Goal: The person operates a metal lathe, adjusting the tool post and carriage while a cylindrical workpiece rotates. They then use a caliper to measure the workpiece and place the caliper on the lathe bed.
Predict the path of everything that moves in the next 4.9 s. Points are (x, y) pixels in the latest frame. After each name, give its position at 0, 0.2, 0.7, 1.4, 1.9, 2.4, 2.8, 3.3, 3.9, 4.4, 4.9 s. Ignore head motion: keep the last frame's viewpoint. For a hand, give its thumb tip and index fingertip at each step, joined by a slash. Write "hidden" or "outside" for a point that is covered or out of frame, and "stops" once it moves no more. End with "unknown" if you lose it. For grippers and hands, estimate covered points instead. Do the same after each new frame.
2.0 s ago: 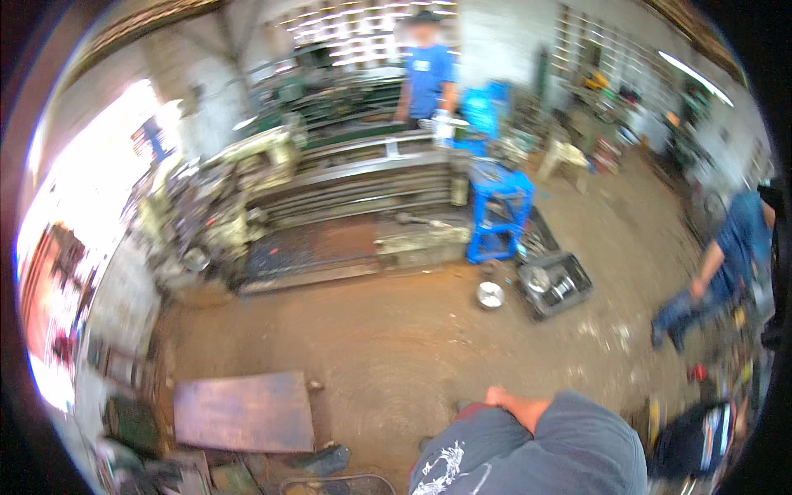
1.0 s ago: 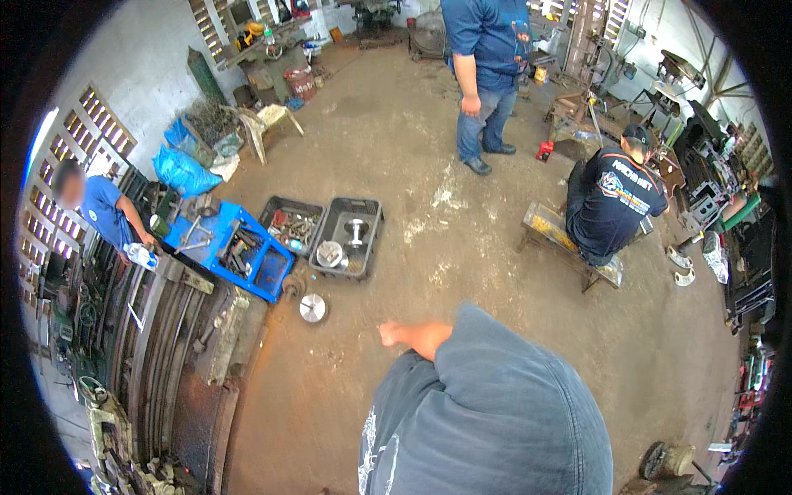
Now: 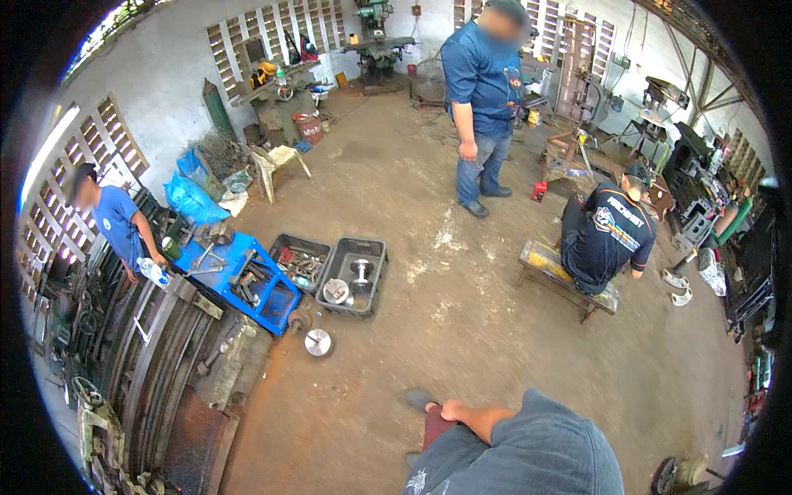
left hand: outside (297, 480)/(288, 483) (344, 410)/(340, 416) (356, 455)/(364, 460) (283, 407)/(285, 413) (351, 463)/(361, 470) (267, 406)/(270, 417) (329, 414)/(340, 420) (317, 403)/(327, 410) (336, 395)/(345, 402) (341, 396)/(348, 398)
right hand: (442, 413)/(445, 412) (432, 410)/(434, 410) (474, 352)/(471, 356) (371, 335)/(370, 337) (333, 329)/(334, 332) (209, 285)/(212, 286) (177, 292)/(176, 290) (175, 297)/(176, 295) stops

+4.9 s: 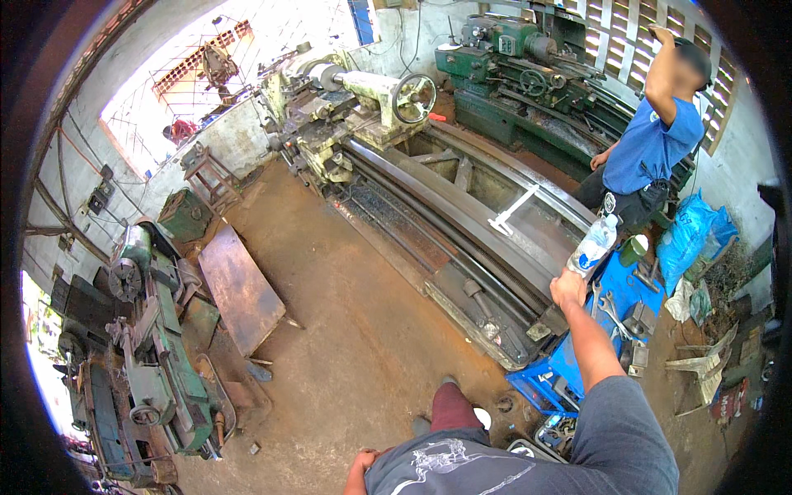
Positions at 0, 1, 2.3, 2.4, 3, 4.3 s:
right hand: (557, 279)/(564, 279) (558, 276)/(573, 259) stops

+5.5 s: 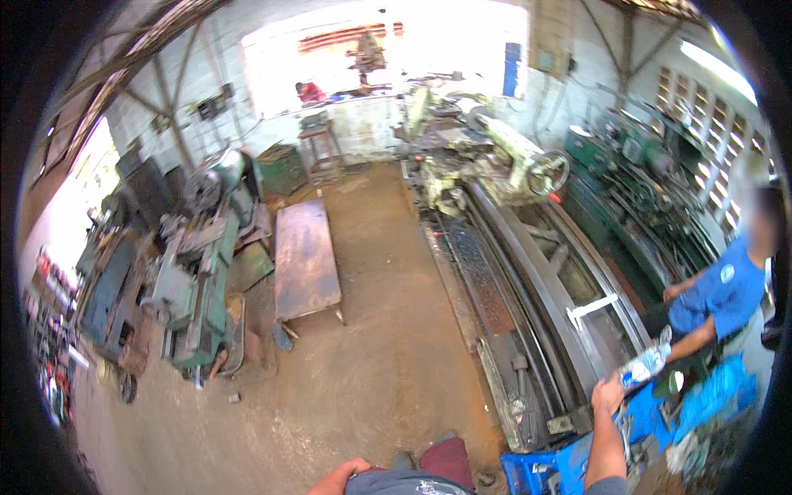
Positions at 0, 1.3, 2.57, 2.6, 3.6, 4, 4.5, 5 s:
left hand: (378, 477)/(381, 473) (424, 466)/(411, 465) (554, 365)/(553, 353) (560, 354)/(559, 341) (588, 329)/(589, 316) (600, 343)/(600, 331) (598, 341)/(599, 329) (603, 350)/(605, 338)
right hand: (605, 381)/(617, 374) (596, 389)/(604, 386) (586, 399)/(598, 391) (586, 399)/(597, 392) (580, 408)/(585, 404) (590, 399)/(594, 397) (590, 403)/(594, 404) (584, 389)/(587, 388)

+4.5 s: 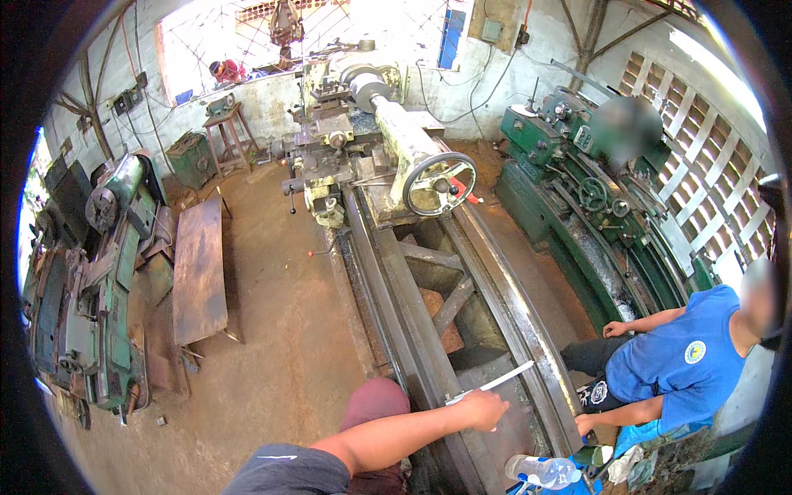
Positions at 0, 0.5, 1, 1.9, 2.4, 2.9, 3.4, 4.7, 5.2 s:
silver vernier caliper: (491, 384) (491, 384) (491, 384) (491, 384) (491, 384) (491, 384) (499, 379) (521, 405) (544, 427)
left hand: (491, 431)/(497, 412) (505, 424)/(511, 409) (496, 428)/(500, 412) (491, 436)/(499, 415) (486, 437)/(494, 419) (494, 414)/(502, 388) (482, 383)/(483, 382) (532, 404)/(543, 401) (533, 432)/(550, 428)
right hand: outside (466, 480)/(472, 478) outside outside outside outside stops

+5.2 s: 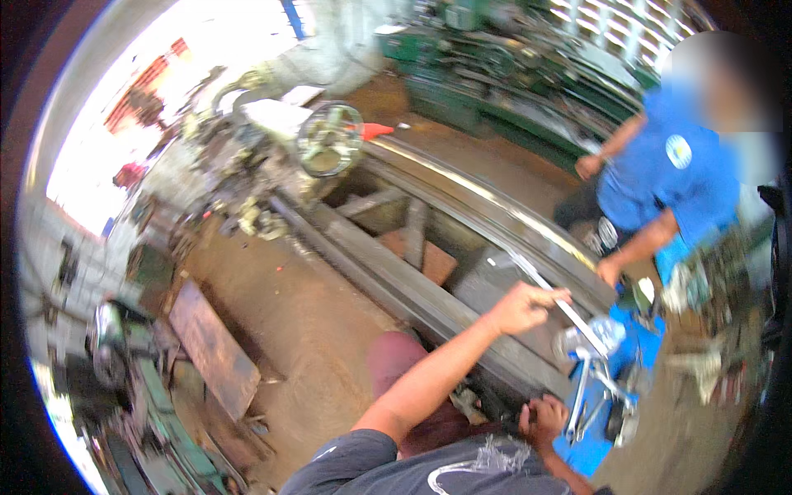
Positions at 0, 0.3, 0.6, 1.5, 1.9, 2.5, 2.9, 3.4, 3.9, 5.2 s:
silver vernier caliper: (557, 298) (538, 308) (538, 321) (535, 322) (537, 318) (539, 315) (538, 313) (546, 310) stops
left hand: (550, 309)/(565, 295) (548, 308)/(548, 308) (539, 328)/(546, 326) (529, 336)/(539, 329) (533, 328)/(537, 328) (531, 324)/(536, 322) (533, 325)/(535, 319) (530, 343)/(538, 313) (515, 323)/(514, 295) (518, 324)/(515, 302)

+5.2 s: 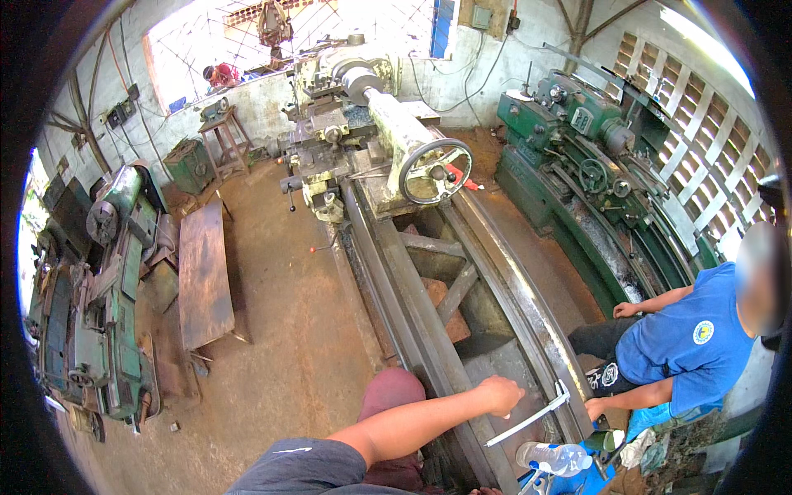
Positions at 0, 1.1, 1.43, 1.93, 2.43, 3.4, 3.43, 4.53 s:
left hand: (504, 418)/(511, 398) (503, 422)/(513, 401) (503, 421)/(514, 401) (506, 422)/(514, 402) (463, 478)/(447, 476) (289, 489)/(286, 485) outside/(287, 492) (234, 439)/(230, 431)
right hand: (478, 491)/(484, 490) (480, 491)/(484, 490) (481, 490)/(486, 489) (479, 491)/(479, 492) (475, 489)/(479, 490) (497, 484)/(506, 481) (501, 481)/(510, 479) (504, 472)/(512, 471)

